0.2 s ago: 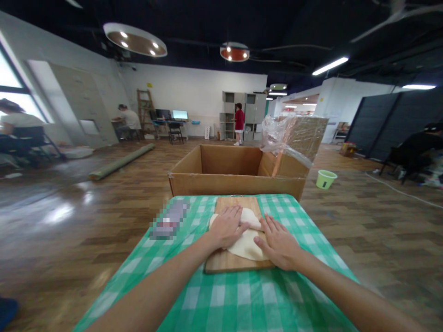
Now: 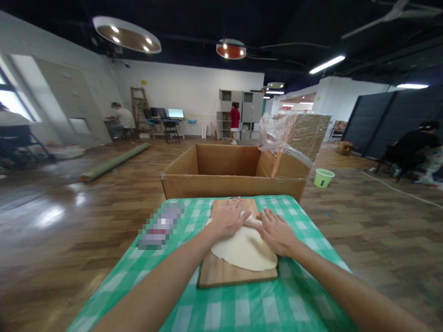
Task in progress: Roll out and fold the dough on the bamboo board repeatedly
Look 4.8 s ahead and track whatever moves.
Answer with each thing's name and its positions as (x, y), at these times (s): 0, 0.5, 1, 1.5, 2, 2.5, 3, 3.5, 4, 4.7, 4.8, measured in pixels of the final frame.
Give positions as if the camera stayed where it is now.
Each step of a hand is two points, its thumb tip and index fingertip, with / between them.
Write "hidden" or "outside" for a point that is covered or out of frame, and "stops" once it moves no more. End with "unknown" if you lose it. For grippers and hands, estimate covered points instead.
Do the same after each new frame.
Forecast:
wooden rolling pin: (251, 222) (249, 210) (251, 212) (251, 226) (248, 237) (267, 192) (266, 197) (266, 197) (268, 197) (265, 201) (265, 202)
pale dough sheet: (244, 245) (242, 245) (243, 243) (245, 244) (243, 245) (240, 242) (238, 240) (234, 237) (228, 229) (232, 229) (230, 223)
left hand: (248, 215)/(244, 203) (248, 203)/(249, 197) (245, 207)/(249, 202) (250, 228)/(245, 212) (233, 241)/(236, 226) (217, 224)/(210, 225) (211, 213)/(207, 220) (212, 208)/(211, 212) (218, 209)/(217, 210) (243, 220)/(236, 211) (252, 233)/(239, 223)
right hand: (255, 228)/(259, 215) (255, 207)/(258, 198) unknown

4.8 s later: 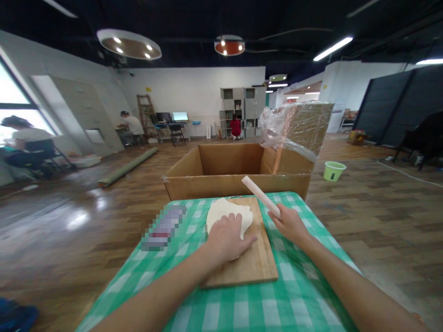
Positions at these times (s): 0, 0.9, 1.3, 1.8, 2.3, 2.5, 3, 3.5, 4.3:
wooden rolling pin: (264, 201) (274, 198) (281, 218) (271, 236) (264, 220) stops
pale dough sheet: (229, 224) (230, 228) (231, 235) (229, 237) (225, 229) (228, 231) (233, 237) (239, 241) (241, 247)
left hand: (252, 234)/(239, 224) (239, 258)/(238, 256) (244, 273)/(242, 270) (241, 276)/(246, 268) (222, 232)/(225, 232) (217, 227)/(223, 223) (226, 230)/(225, 230) (245, 225)/(243, 230) (247, 244)/(244, 241)
right hand: (271, 214)/(276, 218) (280, 213)/(284, 215) (280, 223)/(288, 228) (264, 222)/(268, 227) (249, 232)/(239, 229) (251, 223)/(245, 227) (253, 216)/(256, 226) (245, 225)/(250, 235) (243, 230)/(243, 233)

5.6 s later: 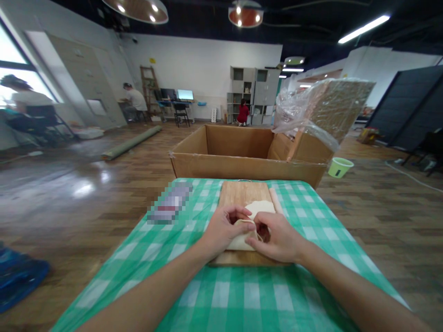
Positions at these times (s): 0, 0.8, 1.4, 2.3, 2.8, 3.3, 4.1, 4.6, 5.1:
pale dough sheet: (249, 229) (249, 231) (247, 222) (258, 236) (252, 233) (253, 234) (252, 231) (252, 217) (252, 220)
left hand: (257, 227)/(251, 216) (254, 238)/(251, 225) (246, 232)/(244, 226) (260, 239)/(256, 241) (252, 238)/(247, 233) (248, 232)/(243, 229) (259, 216)/(253, 217) (244, 214)/(240, 218) (243, 220)/(234, 215)
right hand: (249, 237)/(258, 237) (254, 226)/(257, 226) (267, 212)/(264, 213) (277, 233)/(281, 231) (268, 223)/(266, 217) (269, 217)/(270, 218) (258, 233)/(267, 232) (259, 202)/(258, 209) (264, 214)/(271, 213)

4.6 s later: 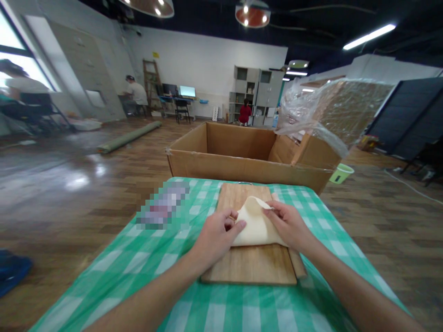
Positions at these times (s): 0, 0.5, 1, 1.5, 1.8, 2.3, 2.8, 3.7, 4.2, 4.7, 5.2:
left hand: (246, 222)/(241, 226) (244, 229)/(234, 222) (252, 242)/(237, 224) (240, 235)/(235, 216) (239, 226)/(234, 215) (254, 252)/(265, 236) (252, 243)/(253, 218) (260, 246)/(262, 222) (256, 241)/(259, 218) (246, 235)/(248, 215) (245, 226)/(250, 211)
right hand: (262, 210)/(260, 217) (267, 222)/(274, 221) (259, 214)/(266, 226) (249, 215)/(250, 217) (248, 200)/(248, 204) (260, 206)/(263, 208) (257, 236)/(250, 217) (265, 229)/(273, 234) (256, 222)/(261, 220) (250, 230)/(250, 224) (251, 253)/(239, 251)

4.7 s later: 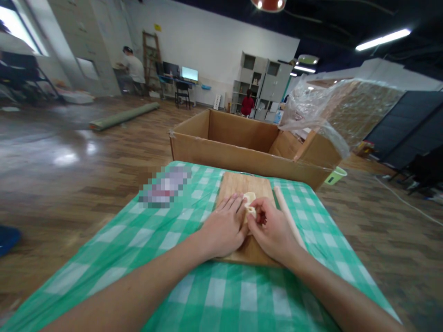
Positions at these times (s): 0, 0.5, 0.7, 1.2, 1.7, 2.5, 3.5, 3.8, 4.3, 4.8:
left hand: (247, 222)/(249, 203) (247, 212)/(252, 200) (247, 220)/(248, 203) (256, 237)/(256, 211) (246, 226)/(254, 217) (243, 212)/(249, 197) (243, 201)/(247, 195) (240, 202)/(245, 202) (240, 201)/(246, 198) (244, 194)/(243, 197)
right hand: (252, 217)/(252, 211) (252, 237)/(241, 234) (258, 227)/(248, 211) (263, 209)/(254, 203) (250, 199)/(251, 201) (263, 213)/(251, 216) (250, 200)/(247, 198) (255, 206)/(249, 206) (246, 207)/(246, 210) (249, 202)/(245, 201)

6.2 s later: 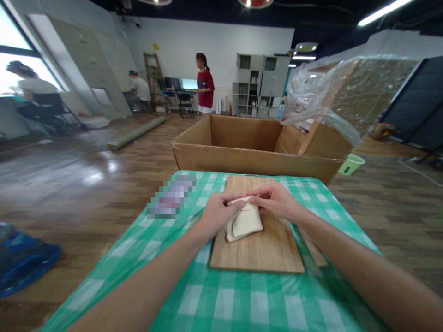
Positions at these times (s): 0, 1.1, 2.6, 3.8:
pale dough sheet: (244, 219) (251, 201) (256, 217) (254, 221)
left hand: (249, 202)/(249, 197) (245, 196)/(245, 192) (252, 219)/(254, 208) (249, 213)/(251, 202)
right hand: (248, 201)/(245, 200) (253, 198)/(249, 194) (264, 210)/(259, 210) (268, 215)/(257, 203)

